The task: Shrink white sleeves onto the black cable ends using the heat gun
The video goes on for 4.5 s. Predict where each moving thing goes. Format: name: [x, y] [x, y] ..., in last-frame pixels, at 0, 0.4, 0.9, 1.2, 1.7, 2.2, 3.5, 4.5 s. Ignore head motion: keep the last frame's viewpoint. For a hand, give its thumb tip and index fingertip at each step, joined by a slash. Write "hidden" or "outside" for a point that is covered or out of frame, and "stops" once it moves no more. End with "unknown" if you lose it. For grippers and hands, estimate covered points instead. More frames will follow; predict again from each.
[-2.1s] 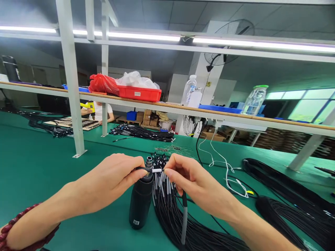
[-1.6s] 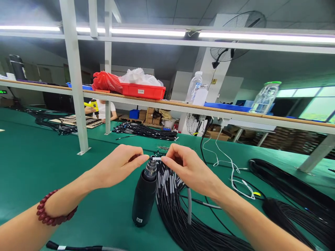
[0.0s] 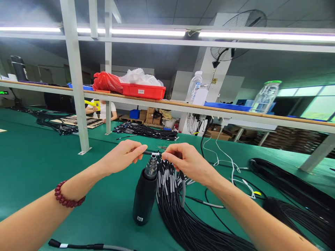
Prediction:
black cable with white and gray sleeves: [184, 192] [182, 189] [185, 188] [186, 188] [189, 191] [190, 193] [194, 194] [193, 193]

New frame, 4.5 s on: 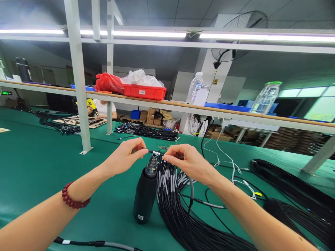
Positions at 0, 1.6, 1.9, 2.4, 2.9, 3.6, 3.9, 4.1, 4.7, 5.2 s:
black cable with white and gray sleeves: [118, 245] [118, 245] [121, 246] [133, 246] hidden [187, 209] [185, 193] [183, 189] [183, 186] [183, 186]
left hand: [149, 148]/[143, 156] [105, 230]/[111, 222] unknown
right hand: [163, 155]/[168, 165] [195, 154]/[187, 160] [188, 173]/[190, 177] [192, 222]/[185, 216] [165, 220]/[153, 189] [164, 162]/[169, 171] [162, 155]/[167, 162] [160, 153]/[167, 159] [160, 153]/[167, 159] [162, 154]/[165, 164]

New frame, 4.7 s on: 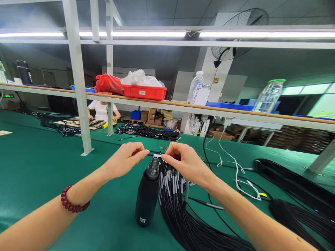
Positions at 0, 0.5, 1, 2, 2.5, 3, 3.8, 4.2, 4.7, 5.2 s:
black cable with white and gray sleeves: [187, 191] [186, 190] [185, 191] [186, 190] [186, 189] [189, 189] [186, 190] [188, 189] [188, 192] [197, 197]
right hand: [162, 155]/[169, 161] [164, 156]/[167, 166] [163, 156]/[166, 166] [163, 157]/[166, 167] [163, 156]/[165, 166] [164, 156]/[166, 166] [165, 155]/[166, 167] [164, 155]/[166, 164] [165, 156]/[169, 165] [166, 153]/[170, 166]

